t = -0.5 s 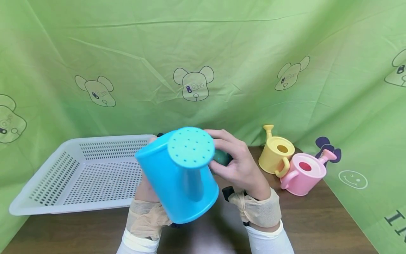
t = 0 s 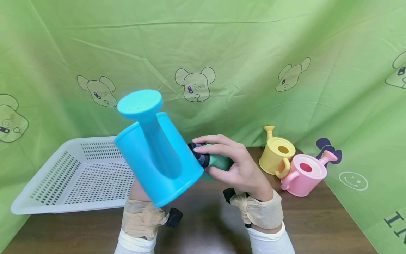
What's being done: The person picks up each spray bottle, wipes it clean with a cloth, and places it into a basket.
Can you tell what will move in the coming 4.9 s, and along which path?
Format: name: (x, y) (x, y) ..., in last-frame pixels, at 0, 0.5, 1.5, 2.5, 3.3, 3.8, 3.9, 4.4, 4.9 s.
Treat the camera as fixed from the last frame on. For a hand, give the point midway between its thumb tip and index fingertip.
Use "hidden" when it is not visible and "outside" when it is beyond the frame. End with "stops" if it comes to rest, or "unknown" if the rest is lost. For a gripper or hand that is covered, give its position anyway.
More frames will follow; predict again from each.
blue watering can: hidden (150, 135) (170, 133) (175, 137) (184, 148) (186, 153) (185, 151) (183, 147) (180, 145)
rolled green cloth with black trim: (213, 159) (213, 152) (219, 134) (215, 138) (218, 136) (211, 138) (208, 140) (204, 142) (205, 144)
right hand: (205, 159) (211, 149) (220, 130) (210, 134) (212, 131) (206, 138) (204, 141) (200, 146) (204, 143)

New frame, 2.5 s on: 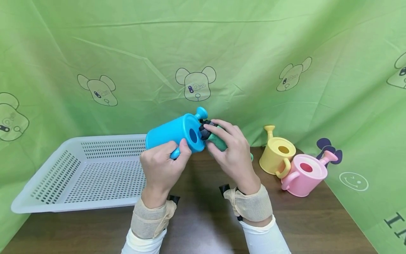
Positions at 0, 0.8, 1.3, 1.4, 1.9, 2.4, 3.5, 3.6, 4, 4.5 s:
blue watering can: (176, 137) (185, 148) (187, 153) (185, 151) (183, 147) (181, 145) (180, 146) (179, 145) (169, 145) (127, 144)
rolled green cloth with black trim: (216, 138) (218, 136) (212, 138) (209, 140) (205, 142) (205, 144) (209, 149) (209, 149) (215, 140) (222, 136)
left hand: (181, 154) (192, 161) (189, 157) (185, 155) (176, 151) (177, 152) (173, 151) (170, 151) (152, 147) (108, 141)
right hand: (211, 133) (213, 131) (207, 138) (204, 141) (201, 146) (205, 143) (208, 150) (209, 150) (217, 141) (224, 135)

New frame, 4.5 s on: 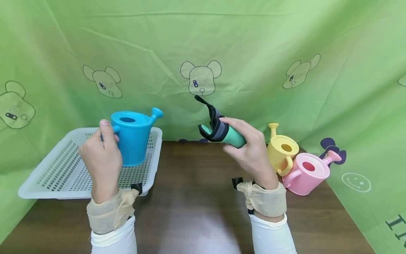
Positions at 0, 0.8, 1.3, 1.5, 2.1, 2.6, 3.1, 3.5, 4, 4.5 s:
blue watering can: (131, 138) (129, 157) (135, 164) (135, 164) (133, 165) (132, 164) (133, 163) (133, 163) (133, 163) hidden
rolled green cloth with black trim: (226, 133) (239, 128) (241, 128) (241, 127) (238, 127) (238, 128) (237, 128) (236, 128) (237, 128) hidden
left hand: (112, 134) (122, 151) (126, 164) (126, 168) (126, 176) (129, 177) unknown
right hand: (227, 132) (240, 126) (243, 125) (243, 125) (240, 126) stops

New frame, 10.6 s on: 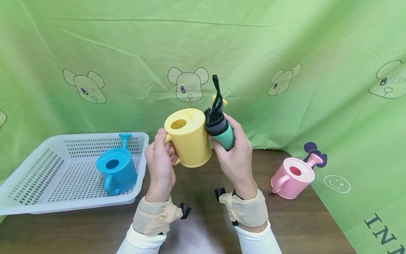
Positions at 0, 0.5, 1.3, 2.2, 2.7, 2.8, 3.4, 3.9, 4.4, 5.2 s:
rolled green cloth with black trim: (220, 130) (218, 133) (209, 139) (214, 137) (222, 134) (221, 134) (207, 141) (201, 146) (209, 144) (221, 135)
yellow watering can: (189, 138) (189, 138) (178, 130) (182, 133) (190, 136) (189, 135) (177, 129) (166, 125) (175, 129) (190, 136)
left hand: (167, 142) (169, 144) (159, 141) (165, 142) (175, 145) (176, 145) (169, 141) (158, 140) (163, 141) (182, 144)
right hand: (221, 125) (216, 129) (211, 136) (215, 133) (221, 130) (220, 130) (209, 137) (204, 144) (212, 143) (220, 129)

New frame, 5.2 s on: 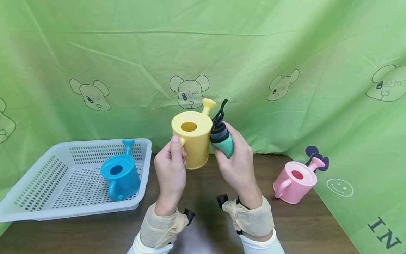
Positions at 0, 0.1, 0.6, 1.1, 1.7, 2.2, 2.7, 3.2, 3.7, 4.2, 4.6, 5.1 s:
rolled green cloth with black trim: (222, 139) (220, 138) (208, 140) (201, 145) (193, 151) (203, 147) (226, 134) (211, 141) (208, 146) (208, 145) (203, 145) (197, 145)
yellow watering can: (192, 140) (190, 138) (181, 134) (176, 131) (159, 125) (160, 125) (172, 129) (177, 131) (175, 131) (178, 132) (178, 132) (174, 131)
left hand: (184, 148) (184, 148) (177, 146) (178, 146) (160, 145) (152, 144) (165, 145) (172, 147) (168, 147) (172, 147) (179, 147) (178, 146)
right hand: (221, 133) (219, 133) (209, 134) (201, 141) (194, 148) (202, 142) (230, 126) (209, 138) (202, 148) (204, 149) (205, 140) (196, 143)

